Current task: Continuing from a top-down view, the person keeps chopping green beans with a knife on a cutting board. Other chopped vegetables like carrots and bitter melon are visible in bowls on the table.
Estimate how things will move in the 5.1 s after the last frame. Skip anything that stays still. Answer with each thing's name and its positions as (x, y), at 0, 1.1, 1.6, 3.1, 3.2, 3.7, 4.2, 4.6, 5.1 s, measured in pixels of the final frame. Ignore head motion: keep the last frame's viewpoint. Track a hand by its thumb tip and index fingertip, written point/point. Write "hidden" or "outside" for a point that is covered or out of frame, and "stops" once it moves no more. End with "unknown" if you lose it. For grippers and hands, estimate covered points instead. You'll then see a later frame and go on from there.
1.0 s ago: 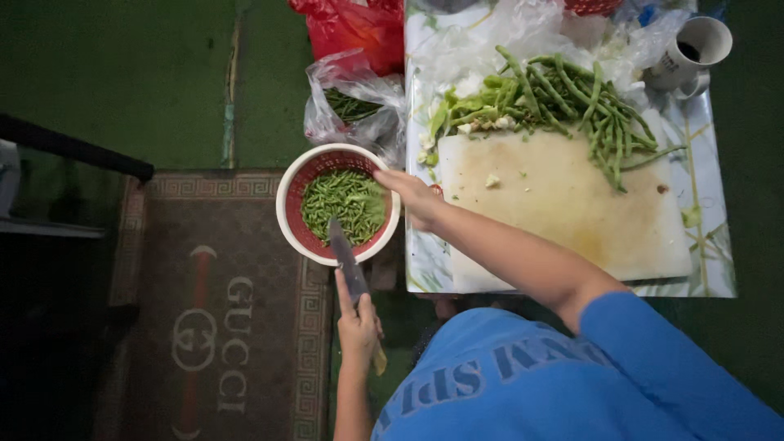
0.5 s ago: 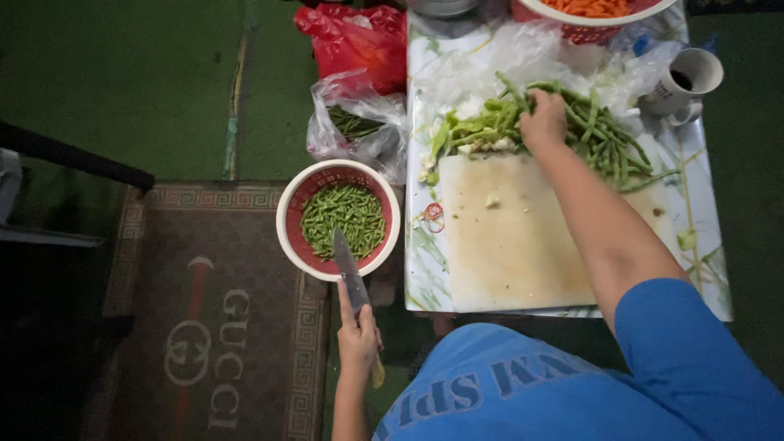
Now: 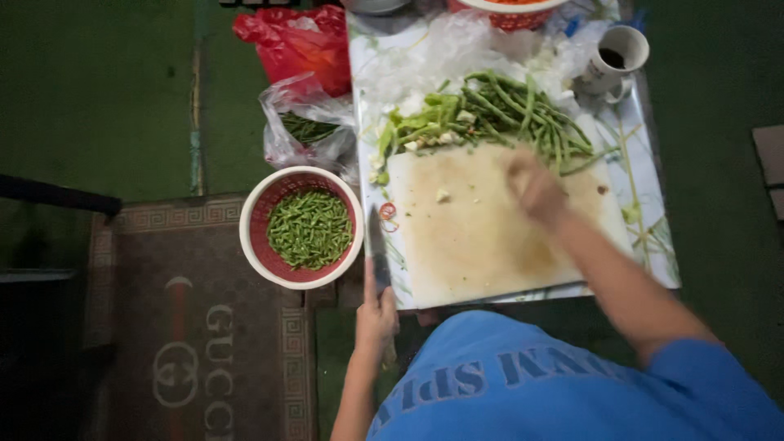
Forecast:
kitchen knife with yellowish handle: (381, 274) (483, 268) (487, 259) (504, 238) (495, 246) (493, 252) (492, 258) (492, 251) (457, 246)
green bean: (519, 184) (494, 258) (493, 264) (503, 228) (499, 228) (496, 229) (494, 230) stops
left hand: (386, 289)/(365, 259) (468, 304)/(482, 266) (476, 293)/(488, 256) (492, 268)/(506, 233) (480, 282)/(494, 247) (475, 290)/(490, 255) (472, 297)/(490, 259) (474, 290)/(491, 253) (462, 277)/(457, 238)
right hand: (510, 176)/(510, 164) (493, 269)/(491, 252) (494, 276)/(494, 251) (487, 276)/(497, 258) (493, 269)/(498, 253) (499, 259)/(499, 248) (496, 257)/(498, 251) (499, 256)/(499, 250) (484, 250)/(500, 226)

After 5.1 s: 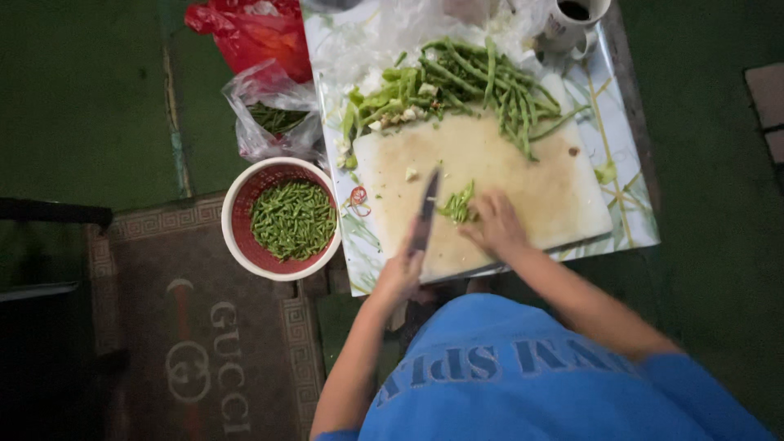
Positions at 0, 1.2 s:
kitchen knife with yellowish handle: (423, 225) (297, 282)
left hand: (429, 257)/(422, 217) (307, 298)/(281, 271)
right hand: (457, 227)/(471, 201) (454, 184)/(456, 193)

